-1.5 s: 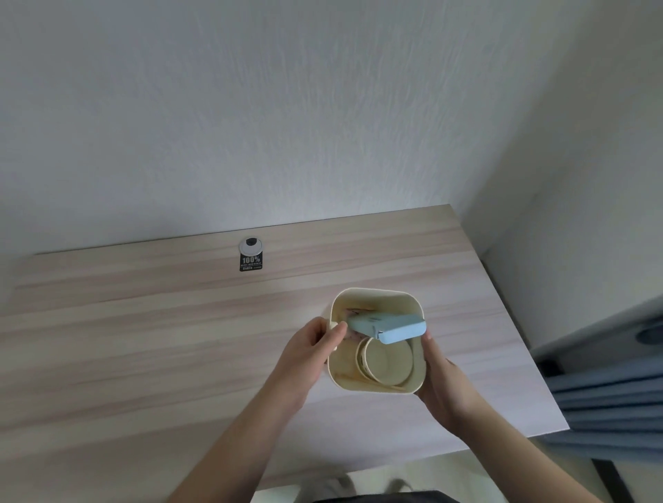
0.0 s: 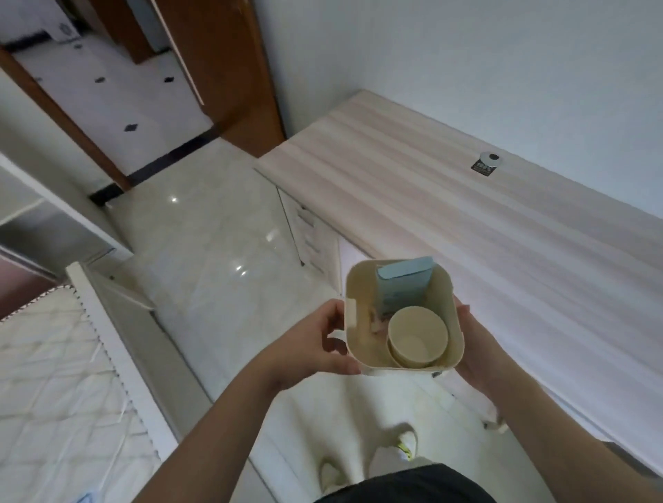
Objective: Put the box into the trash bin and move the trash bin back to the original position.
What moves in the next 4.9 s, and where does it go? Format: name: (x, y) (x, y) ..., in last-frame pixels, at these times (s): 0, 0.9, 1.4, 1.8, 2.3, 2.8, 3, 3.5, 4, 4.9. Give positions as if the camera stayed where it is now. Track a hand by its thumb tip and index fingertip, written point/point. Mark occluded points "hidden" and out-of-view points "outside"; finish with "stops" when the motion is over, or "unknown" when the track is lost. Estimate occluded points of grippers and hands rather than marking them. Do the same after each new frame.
small cream plastic trash bin: (404, 316) (249, 245) (189, 187) (125, 163) (136, 103) (165, 61) (172, 54) (192, 30) (267, 26) (331, 29)
left hand: (363, 367)/(361, 319) (210, 268)/(211, 257) (152, 208)/(158, 204) (84, 169)/(100, 172) (101, 100)/(117, 106) (134, 52)/(144, 60) (144, 50)/(152, 48) (170, 17)/(183, 23) (258, 23)/(262, 26) (333, 19)/(336, 25)
right hand: (441, 299)/(405, 287) (283, 218)/(271, 221) (212, 159)/(211, 165) (146, 141)/(154, 146) (149, 87)/(165, 97) (183, 56)/(190, 59) (188, 53)/(194, 50) (200, 27)/(214, 29) (265, 22)/(279, 21) (324, 31)/(338, 32)

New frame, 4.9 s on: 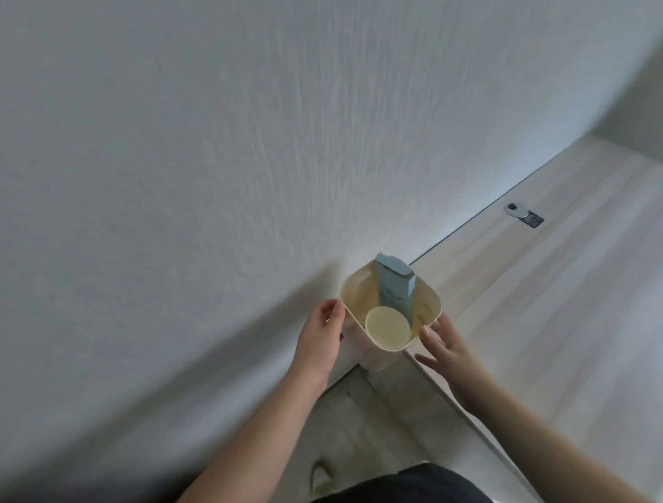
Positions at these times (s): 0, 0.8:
small cream plastic trash bin: (390, 312) (452, 278)
left hand: (338, 301)/(342, 301) (414, 263)/(422, 273)
right hand: (416, 327)/(417, 301) (478, 283)/(479, 272)

